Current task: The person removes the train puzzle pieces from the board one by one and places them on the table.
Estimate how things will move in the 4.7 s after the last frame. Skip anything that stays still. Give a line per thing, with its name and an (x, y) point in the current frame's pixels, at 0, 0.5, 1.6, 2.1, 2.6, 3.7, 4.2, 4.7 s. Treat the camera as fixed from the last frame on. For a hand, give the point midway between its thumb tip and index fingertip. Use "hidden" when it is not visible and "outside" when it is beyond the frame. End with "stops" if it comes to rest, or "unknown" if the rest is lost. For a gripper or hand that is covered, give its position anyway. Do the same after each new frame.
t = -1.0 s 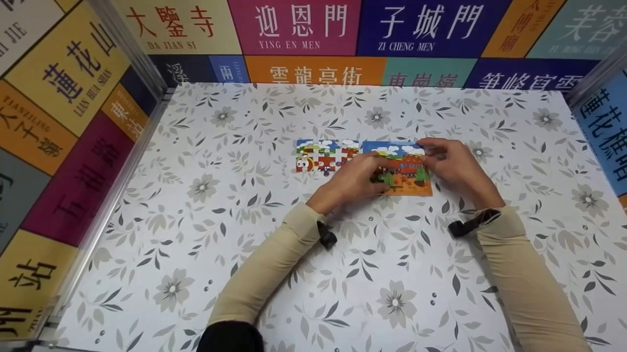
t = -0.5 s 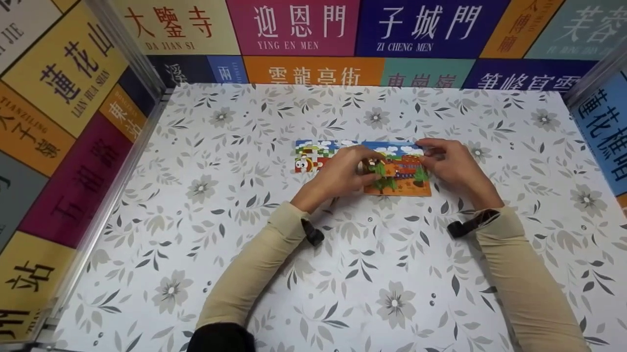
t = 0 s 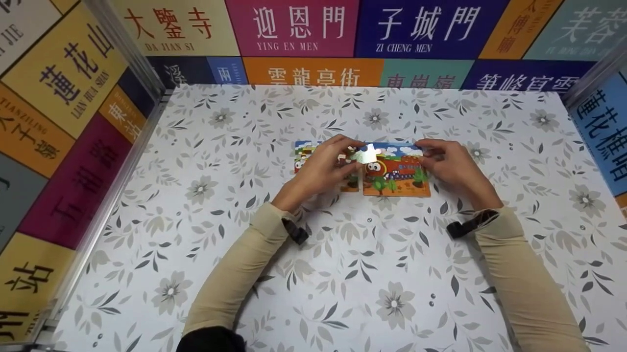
orange and green puzzle edge piece: (366, 154) (342, 161) (327, 183) (326, 185) (327, 185) hidden hidden hidden
left hand: (369, 151) (353, 154) (332, 182) (329, 182) (339, 179) (387, 180) stops

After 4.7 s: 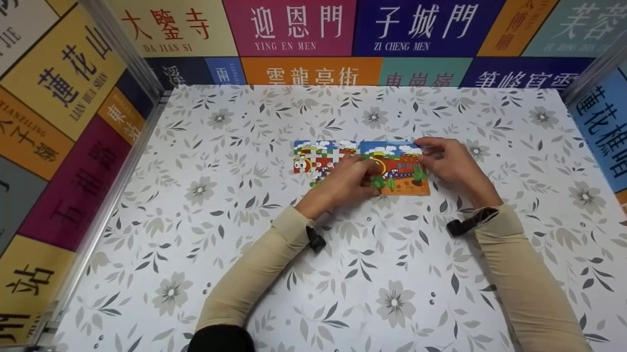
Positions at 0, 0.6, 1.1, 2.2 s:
orange and green puzzle corner piece: (378, 184) (377, 184) (361, 174) (311, 180)
left hand: (385, 178) (386, 175) (375, 169) (322, 175)

